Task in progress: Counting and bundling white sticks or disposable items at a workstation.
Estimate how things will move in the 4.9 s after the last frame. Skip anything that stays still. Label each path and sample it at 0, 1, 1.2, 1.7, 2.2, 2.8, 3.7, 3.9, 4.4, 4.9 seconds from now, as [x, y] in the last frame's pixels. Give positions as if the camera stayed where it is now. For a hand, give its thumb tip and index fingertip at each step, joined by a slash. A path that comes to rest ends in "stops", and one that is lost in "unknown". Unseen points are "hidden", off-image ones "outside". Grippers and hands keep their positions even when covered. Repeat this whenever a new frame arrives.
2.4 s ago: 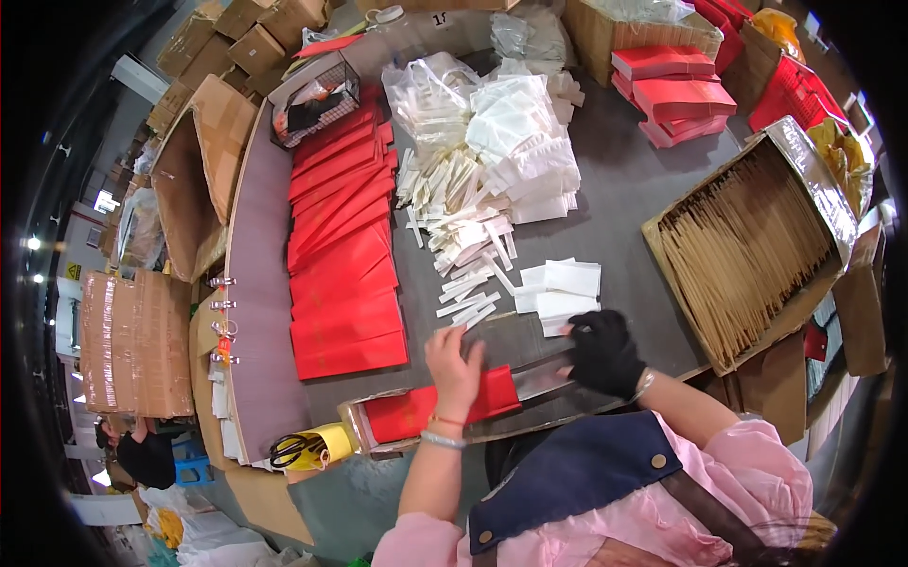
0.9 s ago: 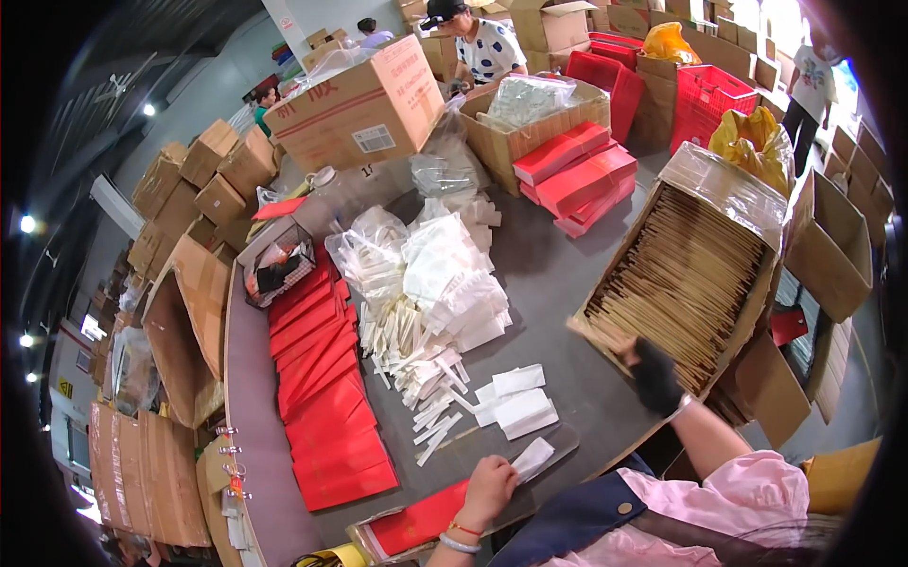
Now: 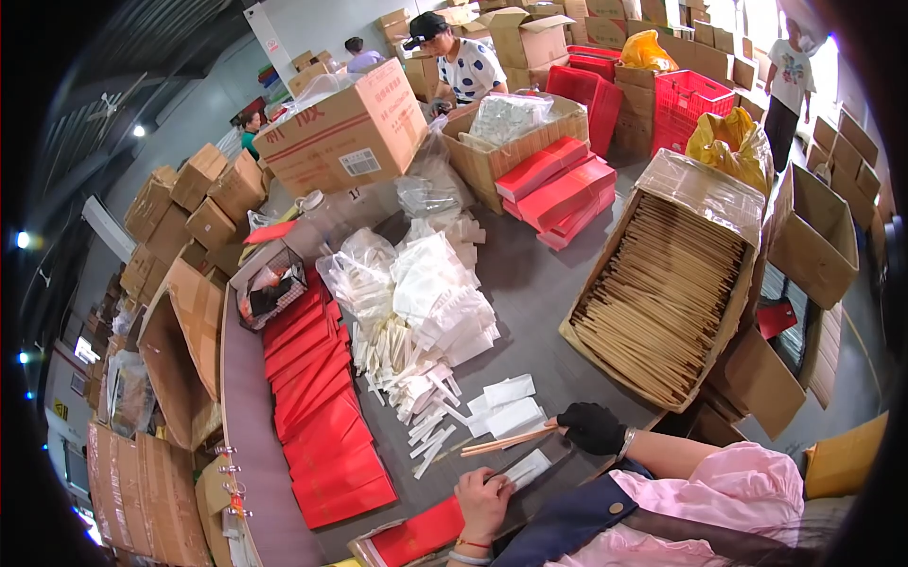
flat metal guide strip: [550, 451] [550, 451] [550, 451] [550, 451] [534, 447] [528, 462] stops
red paper sleeve: [423, 533] [428, 529] [433, 532] [434, 524] [365, 504] [348, 499] stops
pair of wooden chopsticks: [508, 439] [541, 465] [527, 472] hidden hidden hidden hidden hidden hidden hidden
thin white toothpick packet: hidden hidden hidden hidden hidden [434, 459] [439, 447] [448, 441] hidden hidden
left hand: [513, 487]/[507, 482] [505, 510]/[482, 483] [517, 507]/[495, 480] [515, 496]/[504, 467] [421, 497]/[422, 492] [501, 493]/[455, 483] [431, 467]/[425, 466] [448, 455]/[446, 456] [502, 425]/[493, 420] [512, 450]/[503, 445]
right hand: [563, 432]/[552, 425] [580, 445]/[577, 436] [553, 462]/[547, 457] [519, 483]/[510, 461] [557, 463]/[553, 432] [564, 469]/[558, 435] [570, 435]/[565, 409] [602, 401]/[599, 377] [680, 334]/[683, 311] [681, 322]/[684, 306]

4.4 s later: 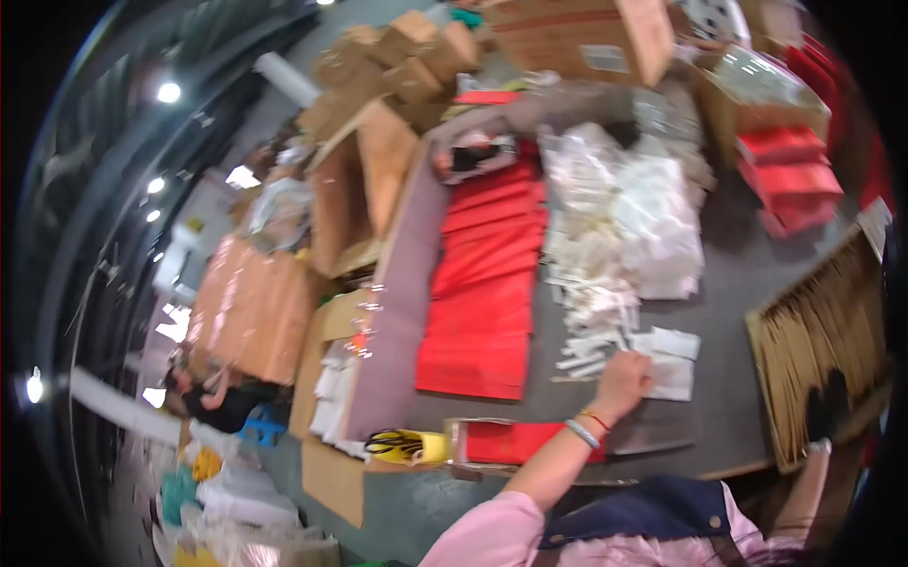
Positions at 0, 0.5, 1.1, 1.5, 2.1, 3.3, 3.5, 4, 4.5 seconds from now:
pair of wooden chopsticks: hidden hidden [808, 330] [752, 382] [744, 367] [737, 343] [711, 365] [663, 418] [648, 427]
folded white napkin: [667, 377] [668, 387] [630, 384] [621, 377] [630, 376] [660, 426] [653, 428] [649, 437] [645, 436]
left hand: [647, 379]/[643, 370] [645, 409]/[640, 399] [612, 391]/[611, 390] [601, 378]/[599, 379] [622, 398]/[608, 377] [640, 428]/[639, 420] [631, 433]/[630, 418] [622, 449]/[622, 425] [616, 456]/[617, 419]
right hand: [817, 393]/[831, 372] [823, 382]/[832, 368] [805, 379]/[808, 371] [736, 400]/[734, 394] [729, 395]/[726, 392] [725, 385]/[724, 382] [721, 399]/[719, 394] [707, 431]/[702, 417] [676, 428]/[678, 423]

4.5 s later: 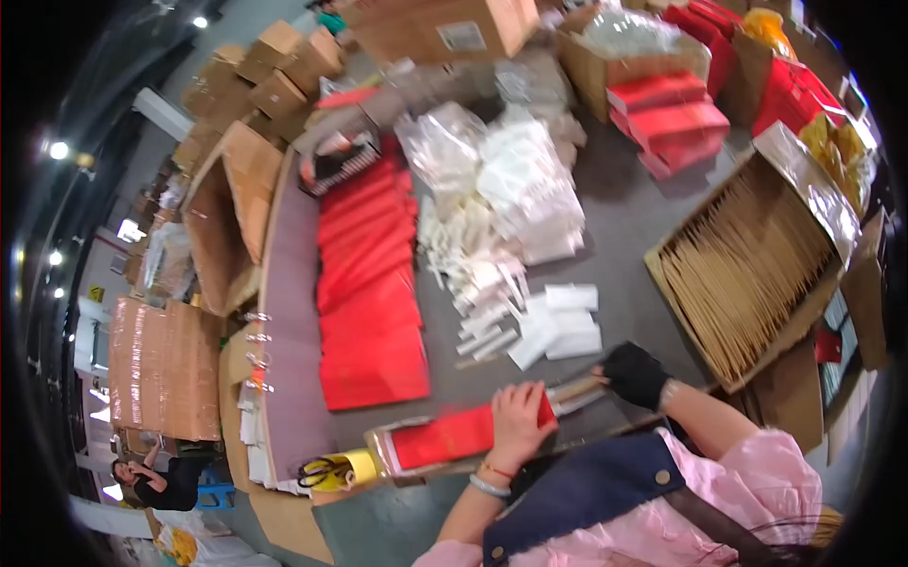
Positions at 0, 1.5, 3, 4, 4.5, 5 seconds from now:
red paper sleeve: [461, 432] [375, 361] stops
folded white napkin: [532, 343] [532, 343] [533, 350] [571, 400] [568, 406] hidden
left hand: [550, 425]/[538, 390] [538, 412]/[489, 389] [524, 364]/[510, 358] [538, 436]/[527, 400] [557, 430]/[544, 393] [549, 424]/[556, 393]
right hand: [604, 382]/[604, 377] [608, 409]/[608, 368] [741, 305]/[746, 291] [627, 374]/[623, 365] [599, 394]/[593, 385] [577, 408]/[573, 379]

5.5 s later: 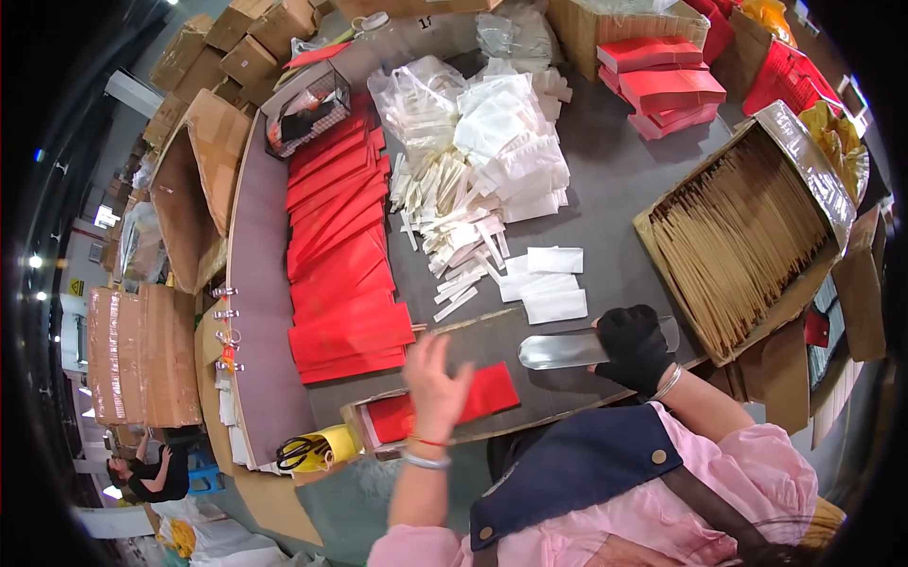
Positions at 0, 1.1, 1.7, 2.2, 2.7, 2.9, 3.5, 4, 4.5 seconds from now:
flat metal guide strip: [575, 349] [545, 373] [571, 364] stops
red paper sleeve: [352, 335] [331, 339] [354, 335] stops
pair of wooden chopsticks: hidden hidden hidden hidden hidden hidden [718, 215] [626, 276] [583, 301]
folded white napkin: hidden hidden [555, 308] [556, 305] [556, 306] [552, 306] [556, 307] [553, 347] [547, 365]
left hand: [469, 366]/[443, 340] [395, 321]/[384, 312] [451, 323]/[446, 320] [537, 322]/[530, 305] [534, 321]/[532, 305] [531, 322]/[528, 306] [540, 325]/[537, 304] [530, 359]/[525, 348] [527, 381]/[527, 374]
right hand: [596, 368]/[600, 328] [587, 355]/[590, 323] [612, 336]/[616, 305] [696, 295]/[708, 273] [727, 288]/[733, 281] [725, 287]/[729, 282] [731, 281]/[735, 269] [626, 316]/[623, 313] [616, 323]/[610, 319]

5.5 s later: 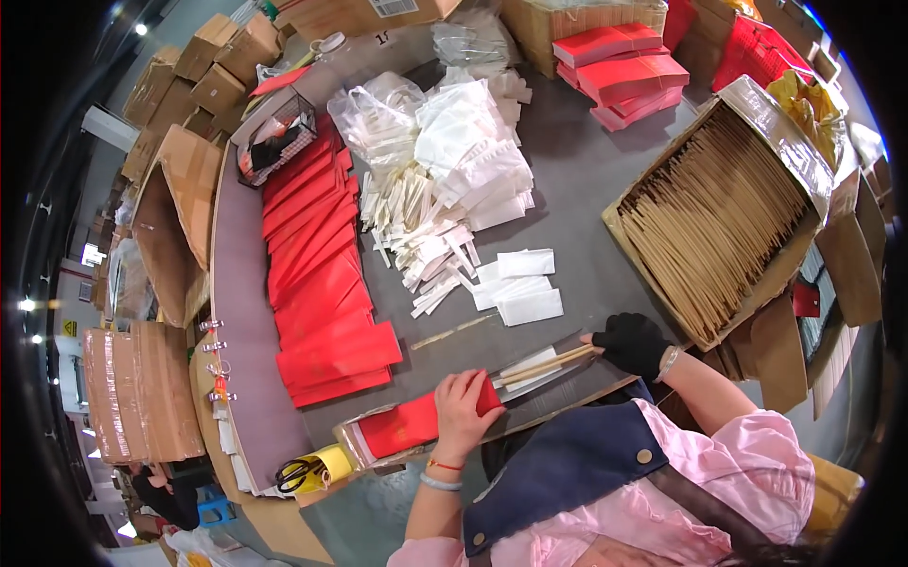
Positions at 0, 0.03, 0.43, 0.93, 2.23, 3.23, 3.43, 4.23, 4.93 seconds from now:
flat metal guide strip: [560, 359] [560, 359] [560, 359] [552, 332] [555, 364] [555, 364] [555, 364] [555, 364] [545, 361]
red paper sleeve: [418, 421] [420, 421] [433, 412] [347, 355] [343, 389] stops
pair of wooden chopsticks: hidden hidden hidden hidden hidden hidden [720, 234] [544, 368] hidden
folded white napkin: hidden hidden hidden hidden [529, 306] [528, 304] [545, 356] [525, 377] hidden
left hand: [503, 409]/[487, 374] [505, 408]/[489, 372] [523, 397]/[514, 358] [418, 371]/[421, 361] [439, 316]/[437, 314] [520, 331]/[509, 325] [524, 373]/[514, 360] [513, 410]/[495, 372] [519, 392]/[526, 372]
right hand: [593, 354]/[586, 345] [588, 355]/[581, 346] [542, 373]/[539, 358] [576, 358]/[575, 315] [599, 329]/[600, 298] [707, 270]/[711, 257] [717, 261]/[722, 254] [589, 356]/[581, 344] [557, 372]/[559, 349]

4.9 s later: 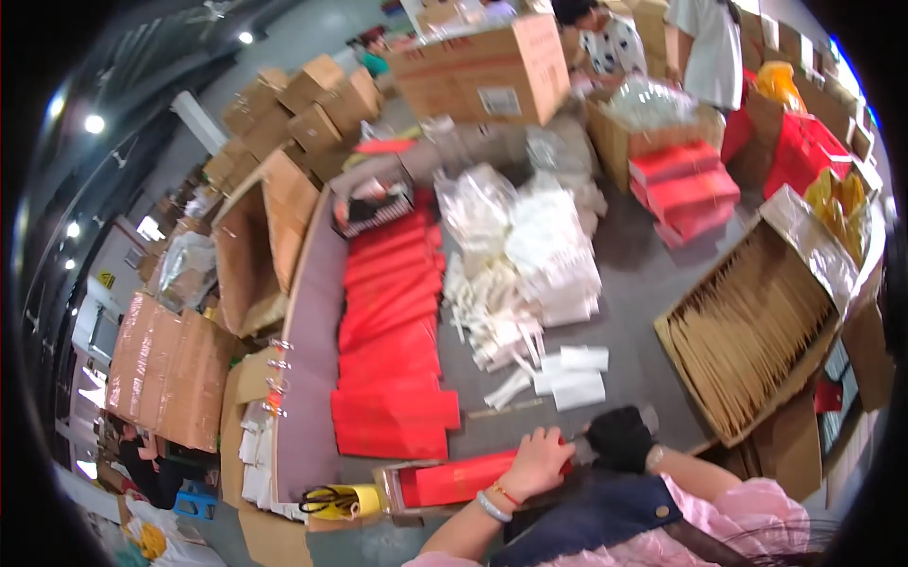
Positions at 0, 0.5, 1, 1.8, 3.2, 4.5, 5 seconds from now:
flat metal guide strip: [585, 445] [581, 421] [605, 423] [605, 423] [588, 425] [588, 431] [587, 446]
red paper sleeve: [480, 473] [462, 474] stops
left hand: [555, 470]/[565, 452] [530, 476]/[538, 446] [554, 493]/[552, 477] [501, 507]/[497, 503] outside [542, 465]/[521, 438] [540, 467]/[498, 442]
right hand: [593, 456]/[598, 437] [600, 443]/[610, 410] [670, 444]/[675, 430] [636, 486]/[638, 461] [624, 437]/[625, 428] [619, 449]/[622, 415] [625, 460]/[622, 424]

